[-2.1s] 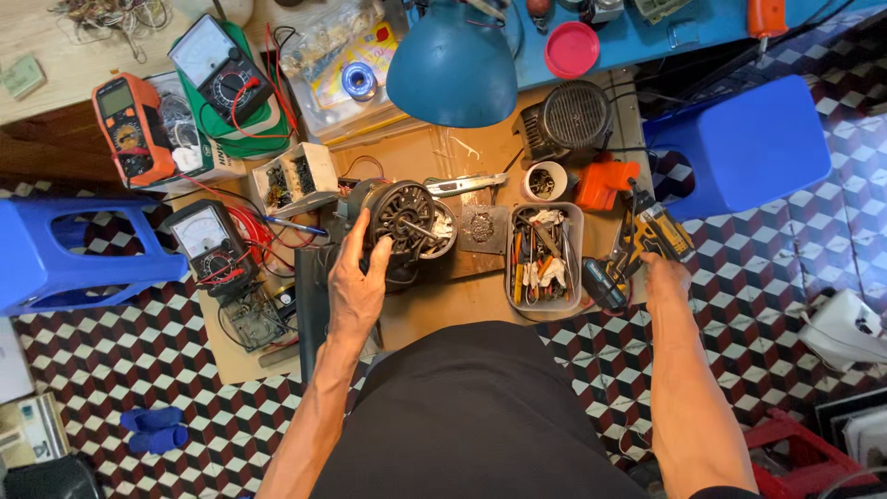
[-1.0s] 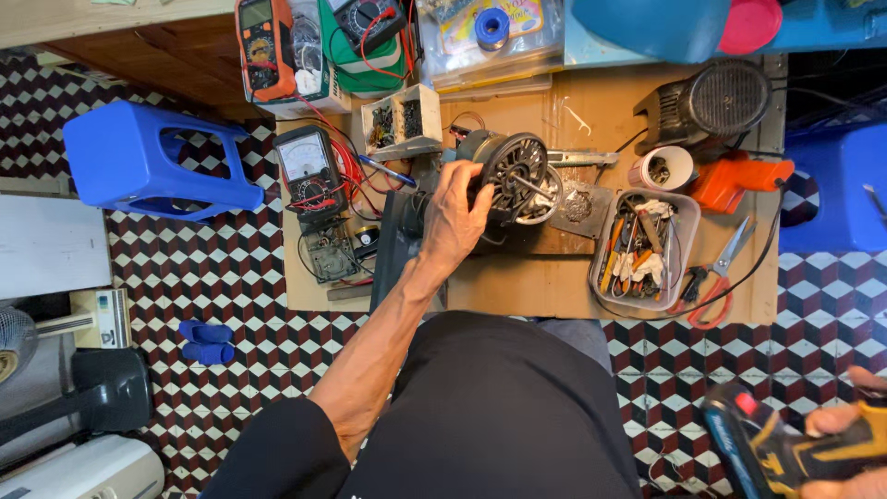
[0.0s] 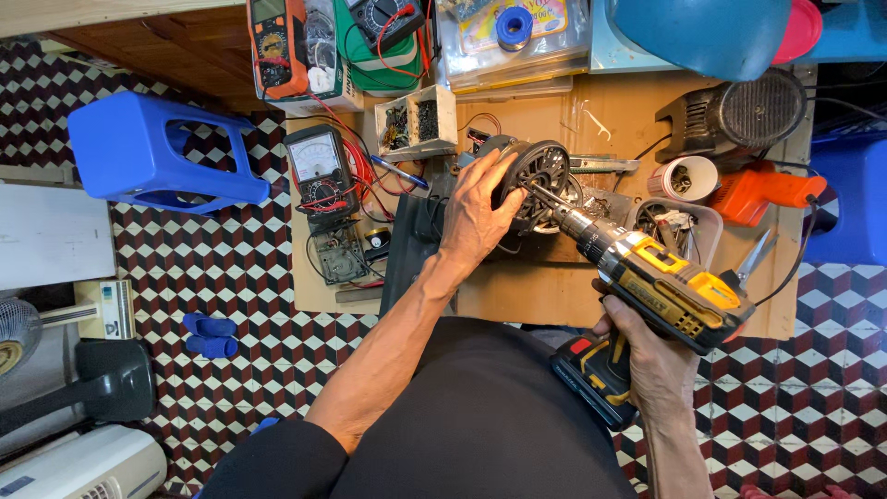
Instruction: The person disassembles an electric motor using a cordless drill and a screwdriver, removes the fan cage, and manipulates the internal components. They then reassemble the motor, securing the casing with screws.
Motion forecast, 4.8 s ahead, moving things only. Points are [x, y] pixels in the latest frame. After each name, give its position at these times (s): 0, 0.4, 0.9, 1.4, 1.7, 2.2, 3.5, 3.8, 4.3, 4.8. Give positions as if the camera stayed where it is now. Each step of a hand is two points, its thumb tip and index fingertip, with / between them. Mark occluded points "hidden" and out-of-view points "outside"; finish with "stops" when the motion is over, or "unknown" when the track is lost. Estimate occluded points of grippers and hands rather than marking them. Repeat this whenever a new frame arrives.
yellow cordless drill: [658, 294] [660, 300] [603, 304] [607, 284] [631, 290] [626, 306] [680, 311] [684, 314] [701, 305] [703, 301]
fan motor on black stand: [492, 201] [492, 201] [494, 200] [488, 201] [491, 200] [498, 197] [534, 224] [536, 220] [525, 226] [524, 235]
round black vented motor cover: [535, 183] [538, 182] [540, 177] [540, 177] [542, 176] [545, 180] [567, 196] [566, 196] [554, 202] [553, 203]
left hand: [521, 194]/[511, 155] [523, 193]/[514, 154] [524, 196]/[516, 156] [528, 194]/[517, 155] [529, 194]/[516, 153] [524, 201]/[529, 183] [533, 163]/[530, 154] [531, 170]/[527, 165] [504, 169]/[510, 169] [539, 189]/[529, 186]
right hand: [610, 305]/[622, 281] [613, 312]/[625, 292] [591, 343]/[631, 263] [570, 333]/[580, 280] [585, 327]/[592, 301] [585, 353]/[568, 320] [644, 319]/[641, 310] [648, 326]/[648, 318] [663, 313]/[657, 295] [674, 305]/[665, 290]

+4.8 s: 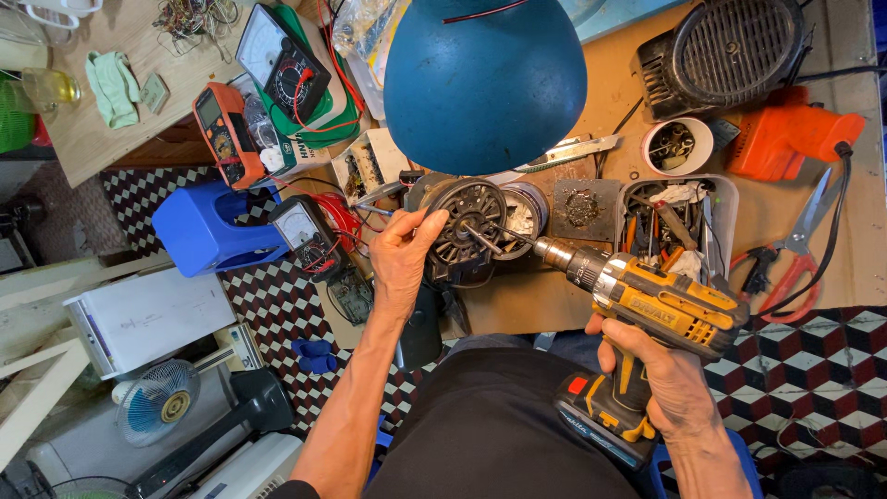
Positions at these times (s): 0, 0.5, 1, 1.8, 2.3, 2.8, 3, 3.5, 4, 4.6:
yellow cordless drill: [651, 313] [638, 302] [634, 293] [627, 321] [623, 350] [533, 427] [455, 493] outside outside hidden
fan motor on black stand: [441, 270] [430, 267] [424, 262] [424, 268] [420, 269] [419, 269] [414, 269] [389, 274] [382, 277] [413, 269]
round black vented motor cover: [467, 225] [455, 221] [454, 217] [453, 219] [450, 220] [452, 223] [449, 226] [431, 232] [421, 237] [455, 235]
left hand: [441, 219]/[439, 211] [426, 213]/[431, 207] [425, 208]/[431, 203] [426, 212]/[432, 204] [422, 214]/[430, 204] [425, 220]/[430, 208] [413, 215]/[428, 206] [361, 213]/[415, 205] [342, 204]/[399, 213] [390, 213]/[422, 205]
right hand: [613, 326]/[609, 303] [600, 314]/[599, 296] [607, 310]/[606, 292] [613, 324]/[608, 296] [637, 335]/[628, 304] [670, 355]/[661, 316] [672, 375]/[668, 329] [575, 406]/[566, 358] [426, 352]/[438, 316] [593, 479]/[615, 430]

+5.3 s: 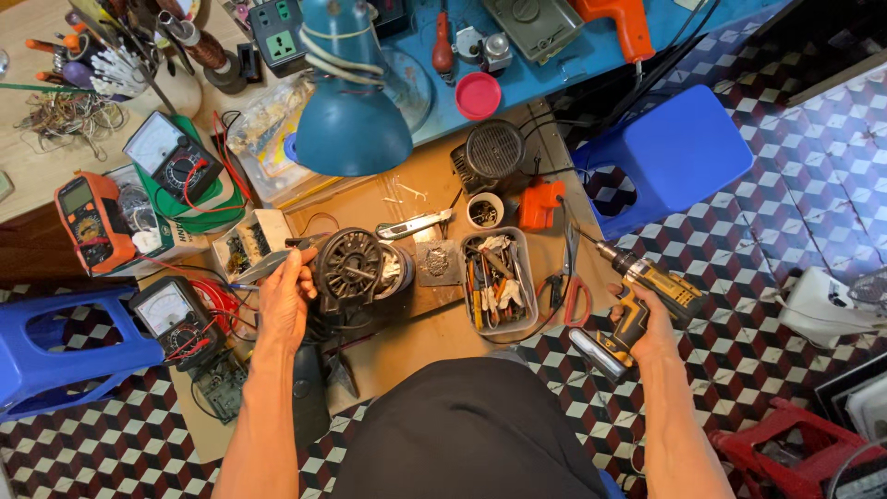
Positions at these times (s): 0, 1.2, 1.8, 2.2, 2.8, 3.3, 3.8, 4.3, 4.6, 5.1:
yellow cordless drill: [646, 297] [538, 263] stops
fan motor on black stand: [326, 298] [324, 300] [319, 298] [320, 294] [316, 294] [311, 295] [295, 314] [304, 308] [318, 298] [315, 302]
round black vented motor cover: [351, 266] [343, 261] [342, 260] [342, 259] [340, 259] [338, 255] [339, 249] [340, 243] [339, 249] [338, 258]
pink-red plastic lid: [478, 96] [478, 96] [463, 86] [461, 91] [516, 64] stops
left hand: [293, 256]/[311, 254] [289, 249]/[305, 247] [287, 246]/[306, 244] [286, 246]/[306, 245] [287, 246]/[305, 244] [281, 244]/[301, 242] [231, 259]/[279, 245] [231, 269]/[279, 245] [246, 263]/[288, 251] [286, 257]/[299, 254]
right hand: [635, 285]/[631, 277] [617, 210]/[633, 210] [459, 106]/[483, 81] [452, 118]/[474, 85] [504, 88]/[530, 50] [472, 116]/[492, 93] [260, 274]/[249, 263] [288, 292]/[269, 282] [300, 258]/[294, 250] [524, 49]/[528, 42]

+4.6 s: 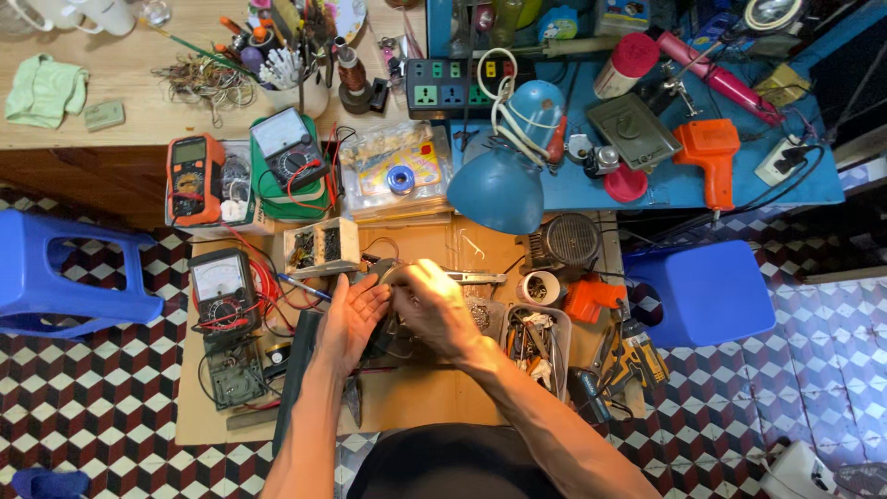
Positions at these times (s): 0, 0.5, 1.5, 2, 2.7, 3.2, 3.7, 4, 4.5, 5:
fan motor on black stand: [388, 330] [386, 333] [374, 314] [379, 311] [386, 313] [378, 309] [378, 313] [378, 313] [378, 304] [386, 300]
round black vented motor cover: [423, 292] [422, 299] [409, 296] [453, 333] [571, 328] [565, 248] [557, 252] [560, 249] [549, 249] [549, 249]
left hand: [341, 277]/[375, 277] [380, 284]/[384, 283] [373, 302]/[355, 279] [390, 338]/[357, 287] [386, 330]/[350, 294] [388, 334]/[349, 304] [390, 343]/[353, 312] [390, 344]/[353, 313] [400, 313]/[352, 274] [411, 314]/[363, 273]
right hand: [404, 292]/[404, 284] [638, 180]/[642, 176] [392, 314]/[436, 256] [471, 325]/[492, 288] [580, 324]/[592, 298] [545, 233]/[607, 220] [548, 235]/[592, 219] [579, 232]/[597, 237] [570, 242]/[577, 244] [434, 319]/[443, 323]

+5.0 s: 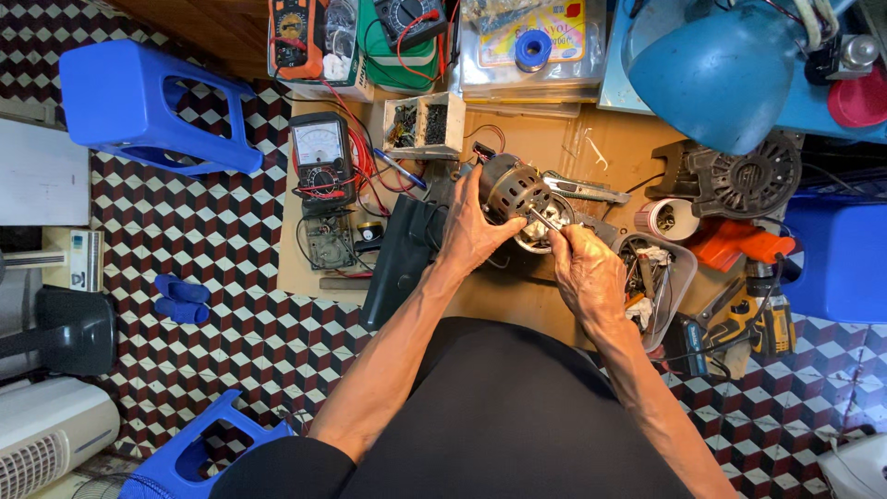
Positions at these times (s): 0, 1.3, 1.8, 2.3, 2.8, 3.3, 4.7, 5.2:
fan motor on black stand: [499, 201] [498, 202] [497, 203] [494, 205] [516, 239] [509, 235] [489, 245] [489, 245]
left hand: [522, 223]/[476, 164] [522, 221]/[476, 163] [525, 220]/[479, 163] [529, 221]/[479, 163] [567, 260]/[528, 198] [423, 272]/[393, 251] [365, 238]/[367, 237] [349, 260]/[360, 262]
right hand: [555, 235]/[562, 241] [558, 224]/[554, 254] [557, 227]/[552, 248] [563, 239]/[550, 258] [602, 278]/[587, 291] [599, 264]/[584, 268] [522, 370]/[531, 366] [437, 325]/[436, 329]

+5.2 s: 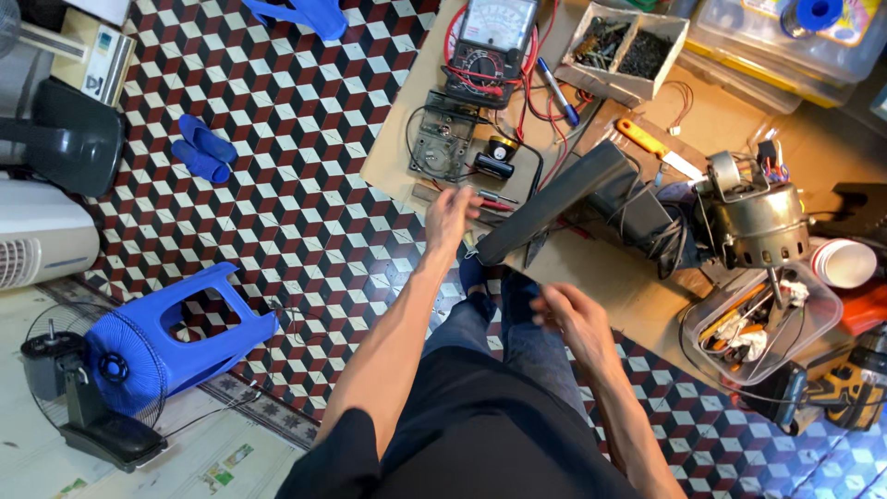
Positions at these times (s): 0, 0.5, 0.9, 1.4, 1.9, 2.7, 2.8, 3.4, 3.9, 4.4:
fan motor on black stand: [679, 229] [679, 229] [679, 229] [670, 242] [671, 234] [683, 247] stops
black power cord: [665, 252] [631, 269] [630, 274] [607, 271] [670, 314] [671, 217] [660, 206] [622, 257] [619, 275] [641, 324]
left hand: [470, 183]/[474, 190] [475, 307]/[482, 316] [470, 297]/[456, 293] [509, 287]/[498, 254] [516, 275]/[504, 246] [613, 209]/[612, 190] [621, 181]/[617, 179] [609, 200]/[603, 192] [626, 202]/[612, 192] [640, 172]/[638, 152]
right hand: [553, 291]/[539, 293] [509, 292]/[506, 306] [505, 292]/[504, 282] [553, 267]/[558, 261] [630, 334]/[614, 319] [628, 280]/[614, 272] [627, 282]/[615, 275] [635, 258]/[630, 240] [617, 296]/[617, 288] [654, 356]/[647, 353]

